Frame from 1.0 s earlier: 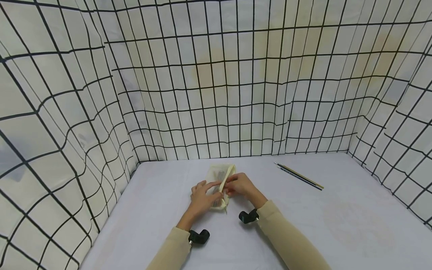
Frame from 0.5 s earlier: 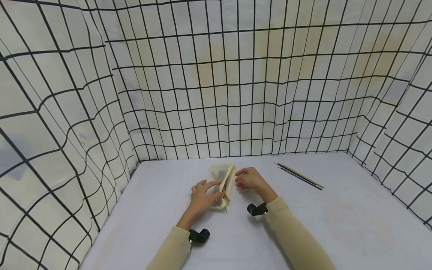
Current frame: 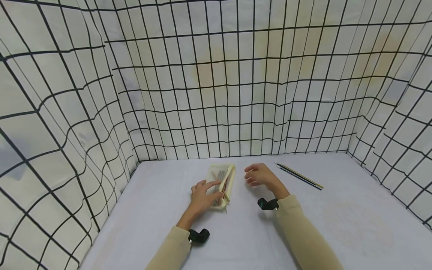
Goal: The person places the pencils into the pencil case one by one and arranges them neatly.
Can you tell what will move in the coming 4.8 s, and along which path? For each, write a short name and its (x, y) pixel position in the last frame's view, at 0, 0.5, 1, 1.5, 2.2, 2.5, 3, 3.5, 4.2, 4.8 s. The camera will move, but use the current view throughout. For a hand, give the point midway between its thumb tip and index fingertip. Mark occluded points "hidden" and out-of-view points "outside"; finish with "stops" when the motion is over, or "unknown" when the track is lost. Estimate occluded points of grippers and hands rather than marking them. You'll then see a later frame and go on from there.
dark pencil: (301, 178) (301, 178) (301, 178) (301, 178) (300, 179) (298, 179) (296, 176) (279, 175) (254, 181) (241, 179)
right hand: (238, 172) (255, 164) (276, 170) (285, 171) (286, 175) (287, 176) (283, 174) (266, 170) (246, 171) (236, 172)

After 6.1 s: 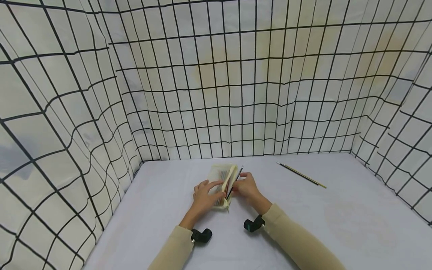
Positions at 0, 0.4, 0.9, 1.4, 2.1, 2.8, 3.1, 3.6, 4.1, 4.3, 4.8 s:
right hand: (227, 179) (223, 181) (218, 186) (222, 184) (246, 171) (278, 170) (284, 170) (286, 170) stops

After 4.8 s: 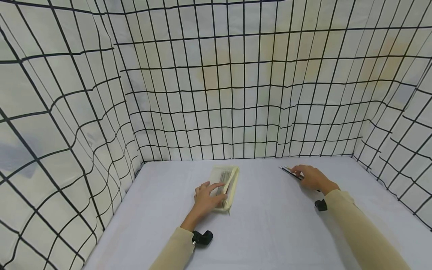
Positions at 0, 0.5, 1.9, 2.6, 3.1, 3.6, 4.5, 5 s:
dark pencil: (300, 178) (298, 176) (271, 174) (260, 174) (254, 179) (248, 185) (236, 191) (231, 191)
right hand: (287, 176) (284, 173) (262, 167) (252, 167) (246, 171) (240, 178) (228, 183) (224, 181)

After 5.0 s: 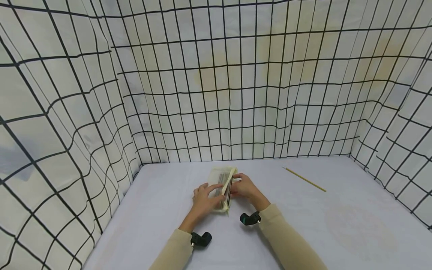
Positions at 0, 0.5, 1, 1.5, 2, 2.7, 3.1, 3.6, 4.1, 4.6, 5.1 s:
yellow pencil: (305, 179) (305, 179) (305, 179) (305, 179) (305, 179) (305, 179) (305, 179) (305, 179) (304, 180) (303, 180) (294, 176)
right hand: (223, 182) (222, 184) (226, 183) (237, 177) (256, 177) (284, 174) (290, 174) (294, 176) (294, 178) (292, 180) (283, 175)

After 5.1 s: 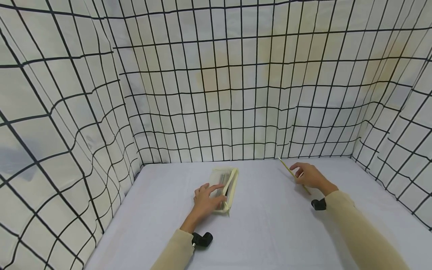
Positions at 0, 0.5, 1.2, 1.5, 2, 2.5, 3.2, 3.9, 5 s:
yellow pencil: (296, 177) (283, 177) (260, 179) (252, 181) (245, 185) (244, 189) (238, 192) (229, 194) hidden
right hand: (284, 175) (272, 172) (252, 174) (244, 175) (237, 180) (235, 185) (228, 186) (222, 186) (221, 188)

